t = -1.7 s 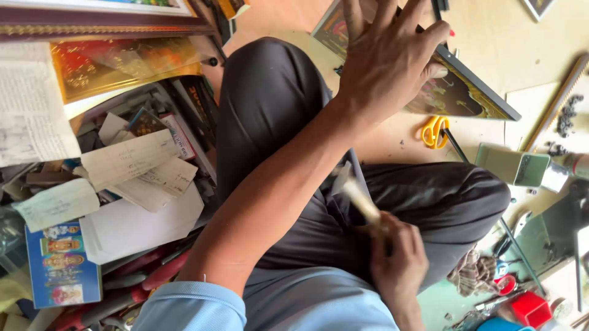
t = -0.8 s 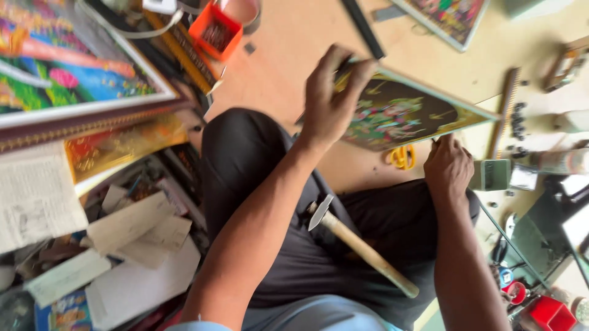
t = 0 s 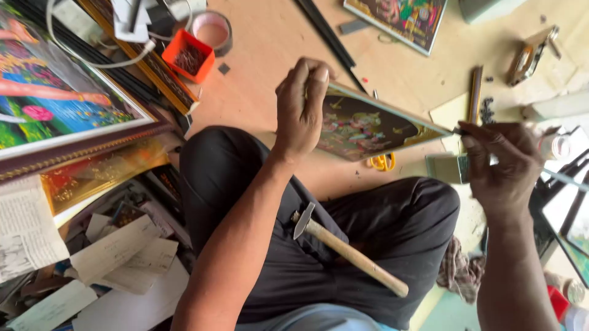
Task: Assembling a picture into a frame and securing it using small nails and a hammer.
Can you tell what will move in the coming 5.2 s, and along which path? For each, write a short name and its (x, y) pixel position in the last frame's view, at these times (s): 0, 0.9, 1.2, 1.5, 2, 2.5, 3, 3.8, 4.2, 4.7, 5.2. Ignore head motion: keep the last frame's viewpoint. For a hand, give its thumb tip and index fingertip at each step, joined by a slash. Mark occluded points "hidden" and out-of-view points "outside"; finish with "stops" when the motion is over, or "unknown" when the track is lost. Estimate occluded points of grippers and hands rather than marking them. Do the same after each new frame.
dark deity picture with partial black frame: (368, 124) (321, 129) (313, 128) (317, 129) (333, 117) (326, 111) (336, 97) (326, 95) (334, 94) (326, 97) (318, 85)
long black framing strip: (548, 172) (407, 124) (397, 124) (413, 132) (443, 126) (407, 125) (394, 88) (379, 81) (396, 82) (398, 92) (424, 82)
left hand: (320, 67)/(328, 76) (286, 78)/(322, 52) (296, 81)/(320, 55) (300, 74)/(309, 62) (272, 71)/(283, 75) (274, 64)/(270, 64) (271, 59)/(280, 63) (259, 55)/(249, 45) (287, 55)/(271, 36) (369, 84)/(373, 55) (417, 67)/(429, 56)
right hand: (464, 135)/(466, 123) (327, 85)/(327, 79) (314, 81)/(313, 76) (328, 93)/(320, 81) (412, 110)/(406, 108) (406, 123)/(401, 119) (411, 100)/(405, 91) (410, 92)/(400, 87) (421, 93)/(411, 88) (418, 97)/(412, 94) (378, 139)/(380, 133)

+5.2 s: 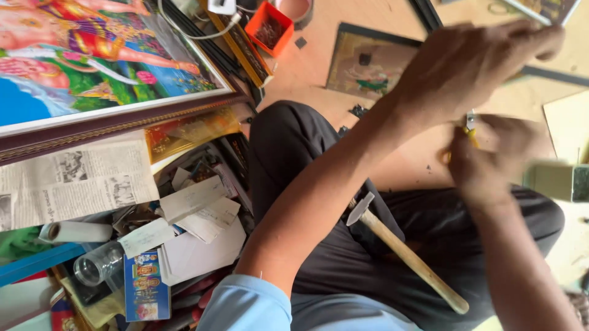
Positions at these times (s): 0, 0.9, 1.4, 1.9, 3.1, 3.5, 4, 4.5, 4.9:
dark deity picture with partial black frame: (396, 66) (392, 69) (391, 69) (385, 73) (381, 68) (384, 66) (383, 64) (386, 62) (378, 62)
yellow-handled scissors: (469, 133) (469, 133) (469, 133) (468, 143) (472, 170) (489, 126) (484, 125) (501, 119) (477, 144)
long black framing strip: (529, 71) (538, 79) (554, 90) (536, 90) (535, 76) (547, 81) (535, 80) (551, 105) (565, 128)
left hand: (524, 52)/(544, 39) (510, 70)/(522, 64) (508, 84)/(519, 74) (503, 80)/(506, 71) (517, 77)/(518, 61) (516, 75)/(521, 59) (519, 77)/(521, 63) (505, 73)/(511, 70) (521, 77)/(552, 29)
right hand: (455, 132)/(458, 125) (489, 125)/(497, 117) (465, 154)/(478, 149) (464, 152)/(480, 147) (462, 204)/(450, 179) (461, 176)/(462, 140) (451, 168)/(467, 140) (466, 152)/(476, 141) (479, 159)/(486, 150)

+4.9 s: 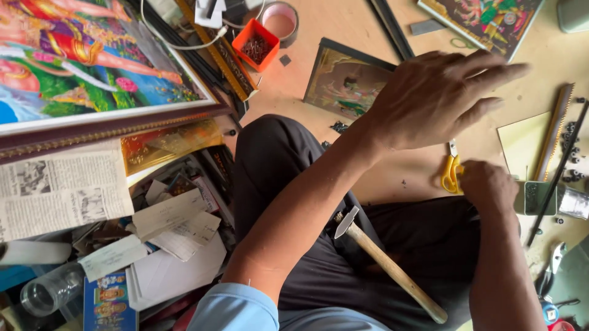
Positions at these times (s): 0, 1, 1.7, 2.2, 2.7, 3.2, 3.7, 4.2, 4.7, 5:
dark deity picture with partial black frame: (368, 87) (395, 106) (402, 102) (401, 102) (417, 106) (344, 99) (379, 96) (400, 106) (398, 109) (397, 111)
left hand: (496, 107)/(520, 67) (418, 94)/(417, 81) (419, 92)/(411, 78) (420, 87)/(412, 75) (426, 86)/(420, 69) (266, 79)/(253, 70) (402, 86)/(394, 68) (414, 88)/(418, 77) (408, 91)/(408, 84) (405, 94)/(409, 85)
right hand: (454, 180)/(460, 171) (474, 104)/(478, 99) (507, 172)/(508, 164) (459, 173)/(467, 166) (526, 166)/(527, 160) unknown

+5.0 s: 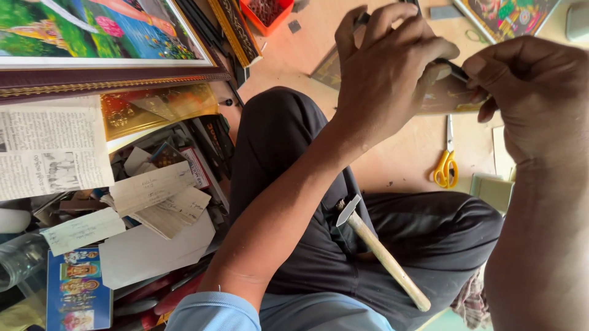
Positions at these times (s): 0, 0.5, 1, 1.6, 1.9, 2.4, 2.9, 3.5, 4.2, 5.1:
wooden-handled hammer: (383, 255) (383, 255) (383, 255) (377, 244) (392, 235) (567, 154) hidden hidden hidden (367, 252)
dark deity picture with partial black frame: (428, 87) (429, 87) (431, 88) (432, 88) (436, 90) (437, 86) (434, 89) (423, 84) (436, 89) (449, 78)
left hand: (440, 68)/(449, 57) (449, 69)/(450, 61) (447, 65)/(449, 57) (450, 63)/(442, 59) (456, 59)/(449, 54) (453, 65)/(448, 65) (448, 63)/(444, 64) (439, 57)/(437, 43) (439, 63)/(439, 57) (458, 68)/(425, 51)
right hand: (473, 57)/(475, 63) (466, 58)/(469, 65) (460, 56)/(468, 67) (372, 251)/(379, 221) (398, 248)/(401, 231) (533, 190)/(532, 173) unknown

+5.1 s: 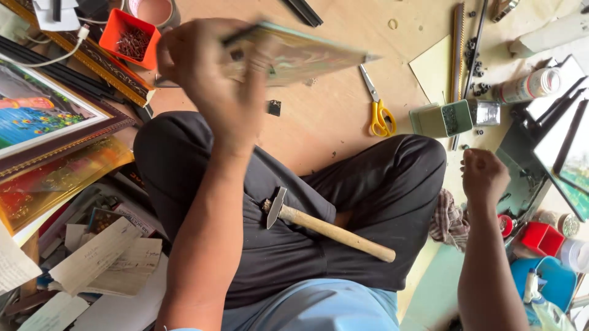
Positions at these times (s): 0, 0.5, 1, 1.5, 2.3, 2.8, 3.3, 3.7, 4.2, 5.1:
dark deity picture with partial black frame: (290, 57) (309, 78) (306, 83) (307, 93) (298, 95) (294, 93) (296, 92) (295, 94) (296, 98) (290, 97)
long black framing strip: (471, 69) (475, 63) (468, 102) (457, 172) hidden hidden (451, 70) (449, 87) (443, 94) (452, 93)
left hand: (289, 45)/(257, 40) (252, 28)/(243, 53) (232, 26)/(237, 52) (230, 42)/(222, 27) (227, 44)/(224, 33) (219, 37)/(230, 37) (221, 38)/(231, 39) (220, 38)/(231, 41) (222, 42)/(232, 43) (201, 39)/(228, 39)
right hand: (471, 152)/(470, 151) (458, 149)/(464, 154) unknown

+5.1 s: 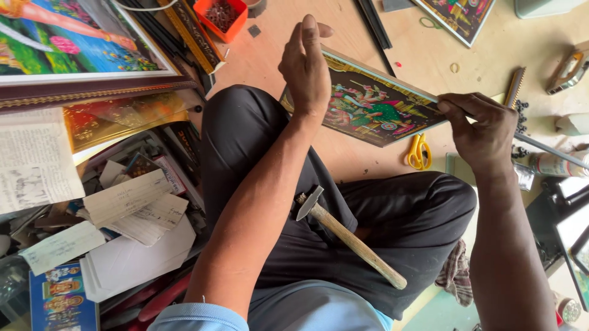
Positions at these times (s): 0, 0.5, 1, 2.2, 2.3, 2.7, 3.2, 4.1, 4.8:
dark deity picture with partial black frame: (368, 101) (362, 110) (367, 111) (353, 106) (358, 109) (349, 112) (339, 102) (359, 94) (342, 76)
long black framing strip: (529, 140) (519, 176) (534, 195) (457, 140) (452, 139) (435, 132) (416, 113) (416, 102) (396, 79)
left hand: (311, 25)/(328, 33) (317, 26)/(328, 39) (316, 28)/(327, 38) (291, 27)/(336, 18) (290, 27)/(340, 16) (312, 34)/(333, 24) (308, 30)/(293, 15) (272, 28)/(275, 17) (251, 33)/(241, 14)
right hand: (444, 103)/(445, 101) (444, 125)/(440, 116) (456, 140)/(457, 123) (374, 91)/(371, 60) (384, 94)/(378, 74) (369, 91)/(360, 71) (352, 77)/(340, 59) (425, 111)/(418, 94) (430, 96)/(410, 90)

